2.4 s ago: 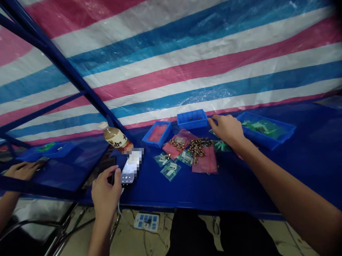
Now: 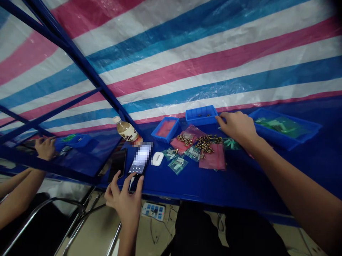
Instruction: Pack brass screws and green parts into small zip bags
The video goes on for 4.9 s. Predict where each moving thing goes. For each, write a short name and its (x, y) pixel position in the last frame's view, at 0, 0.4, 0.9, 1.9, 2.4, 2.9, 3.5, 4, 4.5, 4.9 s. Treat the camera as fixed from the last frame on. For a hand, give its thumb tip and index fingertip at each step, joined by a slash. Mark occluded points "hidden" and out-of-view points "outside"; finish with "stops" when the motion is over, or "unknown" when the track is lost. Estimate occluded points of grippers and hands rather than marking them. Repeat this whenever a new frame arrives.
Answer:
white earbud case: (158, 159) (158, 159) (158, 159) (158, 159) (157, 161) (143, 152) hidden hidden hidden hidden
brass screw: hidden hidden hidden hidden hidden hidden hidden (204, 143) (200, 128) (201, 129)
left hand: (140, 177)/(135, 174) (140, 177)/(133, 172) (141, 177)/(136, 175) (154, 166)/(148, 160) (159, 162)/(153, 162) (146, 152)/(140, 154) (189, 124)/(189, 123) (192, 128)/(191, 126) (199, 129)/(197, 130) (202, 133)/(201, 131)
right hand: (217, 118)/(222, 120) (217, 118)/(221, 120) (217, 118)/(221, 120) (216, 119)/(220, 121) (218, 116)/(223, 119) (217, 117)/(221, 119) (206, 128)/(212, 131) (206, 145)/(206, 144) (202, 129)/(202, 129) (204, 131)/(204, 129)

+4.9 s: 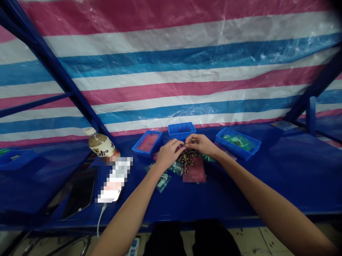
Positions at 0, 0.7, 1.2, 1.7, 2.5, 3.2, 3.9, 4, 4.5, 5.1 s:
brass screw: (184, 144) (187, 131) hidden hidden hidden hidden hidden hidden hidden hidden
brass screw: hidden hidden hidden (183, 142) (184, 143) (188, 131) hidden hidden hidden hidden
brass screw: hidden hidden hidden hidden hidden hidden (193, 148) (192, 146) (185, 145) (186, 128)
left hand: (185, 148)/(184, 146) (180, 145)/(178, 138) (178, 145)/(177, 146) (184, 148)/(183, 143) (182, 145)/(184, 143) (173, 144)/(173, 142) (176, 145)/(174, 144) (180, 146)/(178, 145) (185, 148)/(182, 148) (174, 143)/(174, 140)
right hand: (187, 146)/(187, 144) (187, 131)/(189, 133) (193, 148)/(191, 148) (185, 141)/(185, 144) (187, 145)/(186, 146) (189, 133)/(189, 130) (195, 148)/(193, 149) (193, 147)/(191, 146) (187, 145)/(186, 147) (188, 130)/(187, 125)

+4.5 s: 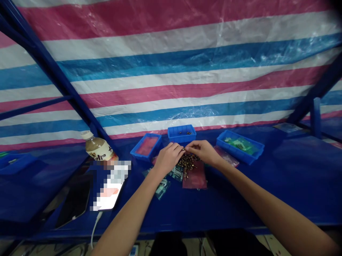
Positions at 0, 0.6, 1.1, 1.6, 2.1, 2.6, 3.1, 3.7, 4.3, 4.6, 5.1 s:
brass screw: (185, 149) (186, 131) hidden hidden hidden hidden hidden hidden hidden hidden hidden
brass screw: hidden hidden hidden (190, 153) (186, 147) (184, 147) (186, 131) hidden hidden hidden hidden
left hand: (184, 151)/(182, 151) (174, 146)/(174, 144) (175, 147)/(173, 148) (177, 149)/(175, 150) (187, 153)/(183, 149) (182, 150)/(183, 146) (176, 149)/(178, 143) (177, 148)/(178, 145) (180, 149)/(180, 146) (190, 154)/(188, 150) (187, 152)/(187, 149)
right hand: (186, 149)/(185, 151) (187, 133)/(187, 128) (191, 154)/(196, 156) (191, 154)/(191, 154) (188, 145)/(187, 147) (186, 148)/(186, 149) (187, 131)/(187, 131) (194, 155)/(191, 155) (196, 152)/(194, 153) (191, 150)/(191, 149) (190, 150)/(189, 151)

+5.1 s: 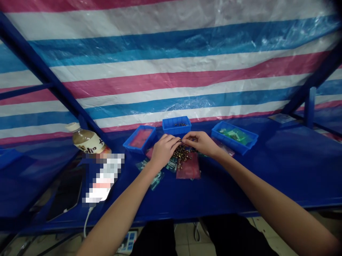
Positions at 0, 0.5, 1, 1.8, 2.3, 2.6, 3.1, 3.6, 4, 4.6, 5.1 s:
brass screw: (181, 141) (182, 123) hidden hidden hidden hidden hidden hidden hidden hidden hidden
brass screw: hidden hidden hidden (179, 138) (178, 137) (177, 127) hidden hidden hidden hidden hidden
left hand: (180, 143)/(181, 140) (168, 137)/(167, 130) (173, 141)/(172, 137) (179, 138)/(179, 139) (178, 139)/(177, 138) (164, 129)/(168, 132) (169, 135)/(170, 135) (180, 141)/(179, 142) (178, 140)/(176, 138) (177, 138)/(175, 134) (166, 133)/(167, 135)
right hand: (184, 141)/(183, 142) (183, 124)/(183, 122) (182, 146)/(183, 147) (180, 140)/(177, 138) (181, 140)/(179, 141) (181, 129)/(180, 127) (187, 145)/(189, 145) (182, 142)/(179, 142) (182, 138)/(177, 138) (183, 147)/(182, 149) (182, 141)/(181, 144)

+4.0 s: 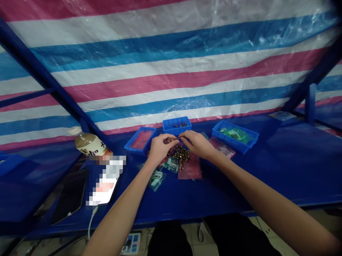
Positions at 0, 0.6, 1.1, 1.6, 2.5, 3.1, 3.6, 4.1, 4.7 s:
brass screw: hidden hidden hidden (186, 147) (180, 141) hidden hidden hidden hidden
brass screw: hidden hidden hidden hidden hidden (184, 148) (179, 138) (178, 141) (181, 135)
left hand: (179, 141)/(177, 139) (178, 139)/(176, 135) (167, 134)/(168, 136) (174, 142)/(174, 145) (181, 143)/(179, 143) (171, 138)/(171, 139) (173, 137)/(175, 139) (179, 140)/(177, 136) (170, 137)/(171, 138)
right hand: (183, 139)/(178, 139) (184, 148)/(183, 150) (183, 142)/(182, 145) (188, 148)/(189, 149) (179, 140)/(181, 144) (185, 148)/(185, 148) (181, 138)/(182, 140) (179, 142)/(176, 142) (182, 136)/(180, 134)

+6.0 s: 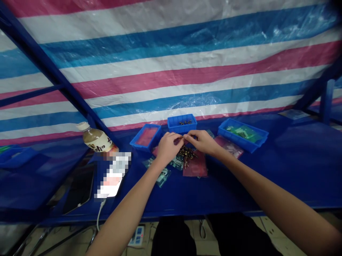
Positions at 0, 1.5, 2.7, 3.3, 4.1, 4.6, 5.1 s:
brass screw: hidden hidden hidden (192, 143) (183, 138) (185, 138) (188, 125)
left hand: (183, 139)/(184, 139) (177, 140)/(178, 143) (173, 130)/(172, 130) (173, 135)/(174, 136) (184, 141)/(184, 138) (182, 140)/(184, 139) (178, 137)/(179, 138)
right hand: (186, 136)/(186, 142) (187, 143)/(186, 144) (186, 132)/(184, 131) (195, 143)/(194, 142) (184, 138)/(185, 138) (187, 140)/(187, 141) (190, 126)/(191, 120)

